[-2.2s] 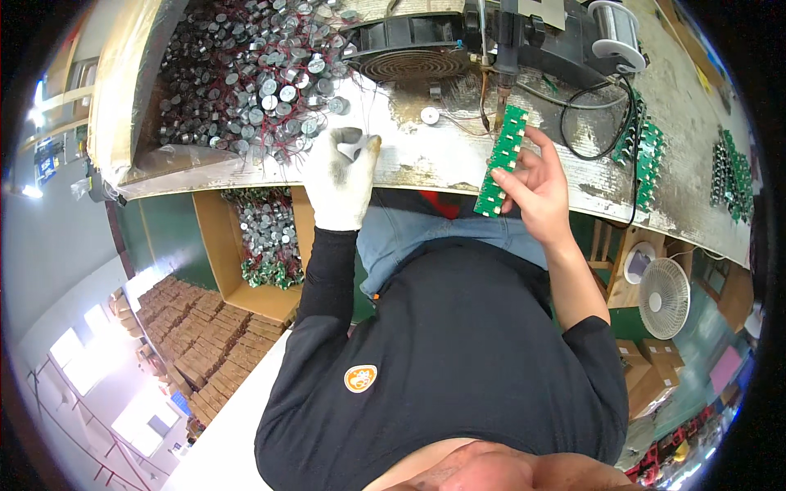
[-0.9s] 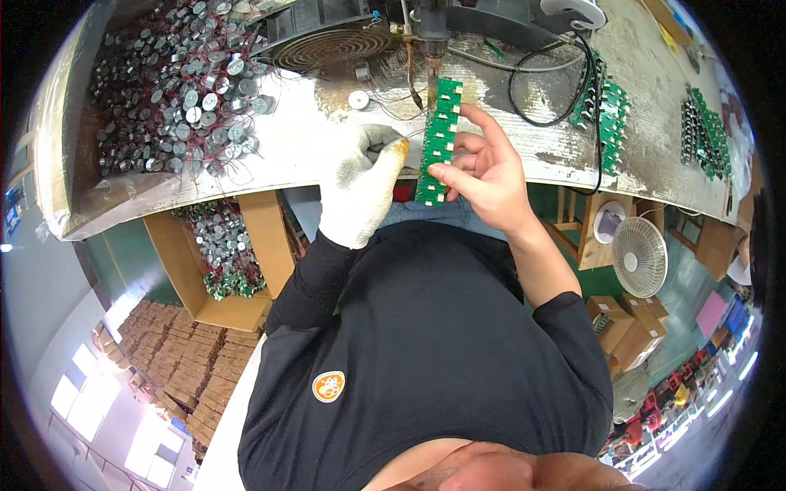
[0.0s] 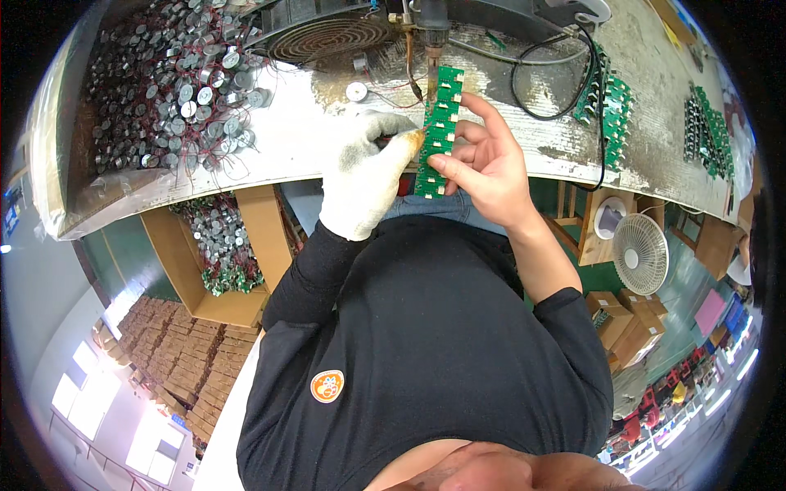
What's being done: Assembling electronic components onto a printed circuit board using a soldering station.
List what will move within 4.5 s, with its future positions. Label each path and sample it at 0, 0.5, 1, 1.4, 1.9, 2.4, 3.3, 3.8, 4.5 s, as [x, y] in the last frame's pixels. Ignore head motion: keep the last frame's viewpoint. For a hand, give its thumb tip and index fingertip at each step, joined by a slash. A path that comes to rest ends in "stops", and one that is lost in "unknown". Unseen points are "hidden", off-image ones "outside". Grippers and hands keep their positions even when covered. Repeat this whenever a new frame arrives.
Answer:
left hand: [411, 139]/[412, 134] [405, 132]/[411, 127] [405, 130]/[412, 122] [403, 133]/[410, 125] [410, 131]/[415, 124] [409, 123]/[415, 118] [324, 119]/[299, 101] [291, 103]/[264, 104] [336, 137]/[325, 120]
right hand: [437, 162]/[454, 98] [441, 160]/[457, 96] [440, 155]/[458, 92] [440, 158]/[459, 93] [439, 163]/[456, 98] [441, 160]/[458, 96] [446, 150]/[469, 92] [442, 147]/[463, 91] [437, 157]/[459, 91]

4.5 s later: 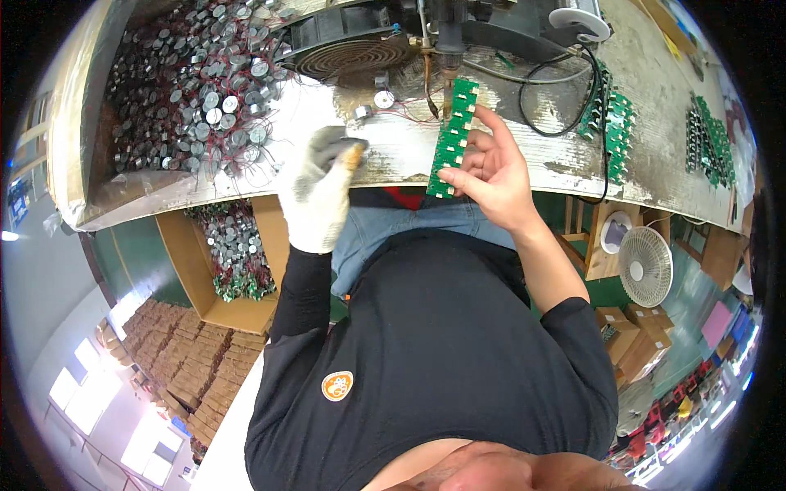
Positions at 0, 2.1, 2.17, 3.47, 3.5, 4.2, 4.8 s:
green circuit board strip: [453, 137] [460, 123] [459, 125] [458, 129] [459, 129] [467, 124] [466, 122]
left hand: [355, 150]/[345, 133] [424, 148]/[430, 152] [425, 150]/[431, 154] [428, 142]/[431, 141] [429, 143]/[431, 140] [414, 158]/[393, 120] [313, 158]/[301, 156]
right hand: [449, 172]/[470, 109] [454, 160]/[475, 95] [453, 161]/[475, 97] [453, 166]/[474, 102] [453, 166]/[474, 101] [459, 159]/[481, 102] [462, 150]/[477, 102]

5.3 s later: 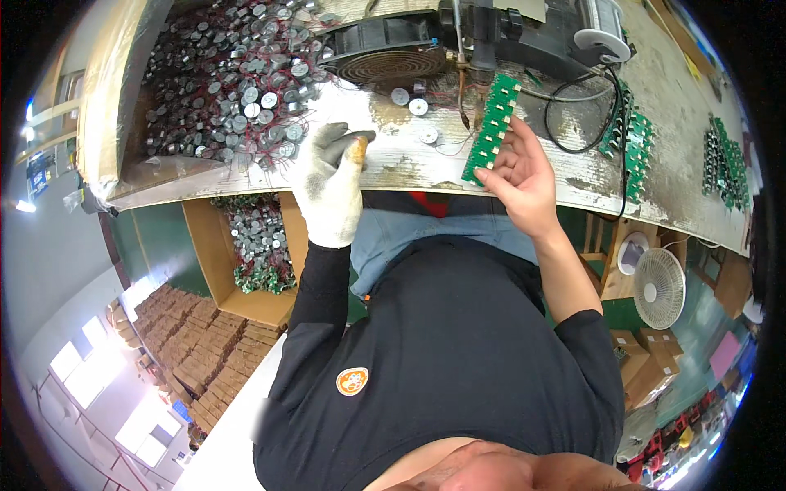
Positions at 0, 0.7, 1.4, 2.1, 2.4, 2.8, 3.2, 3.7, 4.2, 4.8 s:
small silver motor with wires: hidden hidden hidden hidden hidden hidden hidden hidden [317, 127] [348, 108]
left hand: [357, 141]/[345, 131] [441, 157]/[438, 149] [439, 148]/[436, 147] [456, 154]/[463, 155] [457, 149]/[465, 150] [457, 150]/[465, 152] [452, 146]/[458, 143] [453, 146]/[458, 145] [346, 126]/[322, 116] [374, 163]/[361, 166]

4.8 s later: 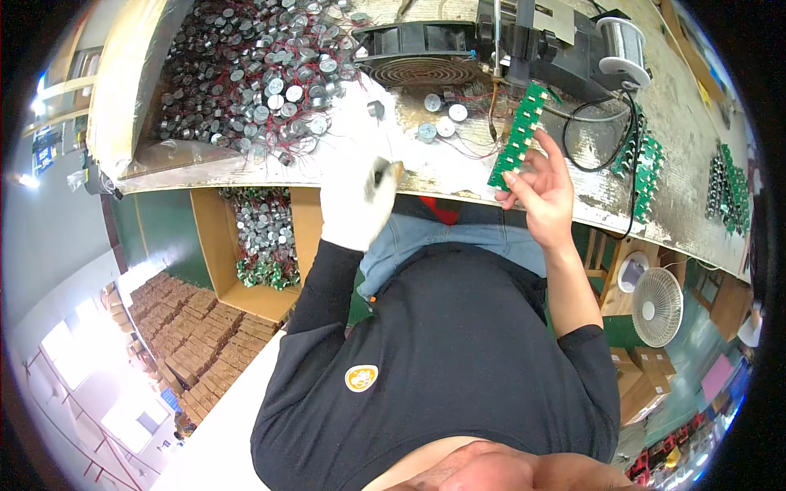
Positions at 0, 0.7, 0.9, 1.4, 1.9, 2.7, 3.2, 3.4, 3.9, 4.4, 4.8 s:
small silver motor with wires: [376, 109] [378, 126] [378, 131] hidden hidden hidden hidden hidden hidden hidden [426, 142]
left hand: [396, 166]/[383, 168] [372, 133]/[378, 120] [363, 134]/[361, 120] [424, 153]/[418, 134] [475, 169]/[473, 165] [476, 155]/[480, 158] [477, 156]/[480, 158] [477, 160]/[479, 163] [476, 160]/[477, 161] [470, 181]/[452, 157] [312, 155]/[300, 148]

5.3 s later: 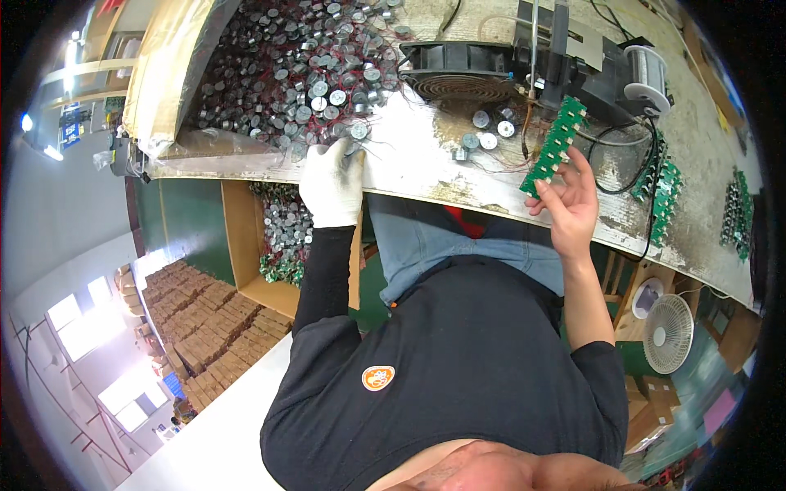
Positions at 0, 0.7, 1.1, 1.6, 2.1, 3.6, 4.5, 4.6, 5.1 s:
small silver motor with wires: hidden hidden [353, 164] [406, 155] hidden hidden [476, 158] stops
left hand: [358, 156]/[346, 142] [364, 152]/[361, 143] [331, 149]/[327, 145] [371, 144]/[370, 137] [415, 147]/[414, 135] [468, 174]/[467, 161] [517, 196]/[517, 184] [517, 197]/[517, 183] [512, 188]/[511, 186]

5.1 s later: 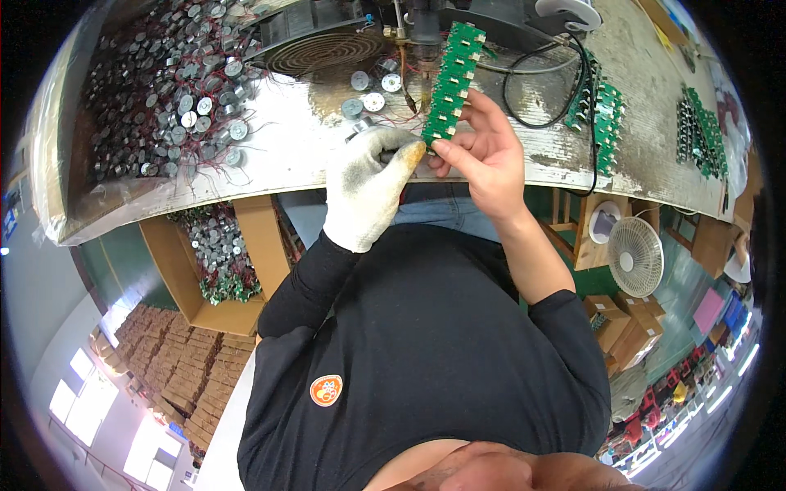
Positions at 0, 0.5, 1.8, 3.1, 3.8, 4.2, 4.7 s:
green circuit board strip: [453, 87] [466, 79] [464, 76] [465, 77] [467, 219] [487, 222] [492, 104]
left hand: [414, 148]/[415, 145] [402, 136]/[405, 131] [404, 134]/[403, 129] [409, 135]/[409, 133] [472, 203]/[477, 187] [518, 235]/[521, 200] [518, 122]/[526, 110]
right hand: [442, 145]/[460, 89] [449, 134]/[471, 80] [450, 131]/[471, 76] [450, 134]/[469, 79] [502, 249]/[518, 210] [569, 199]/[560, 197] [562, 91]/[548, 100]

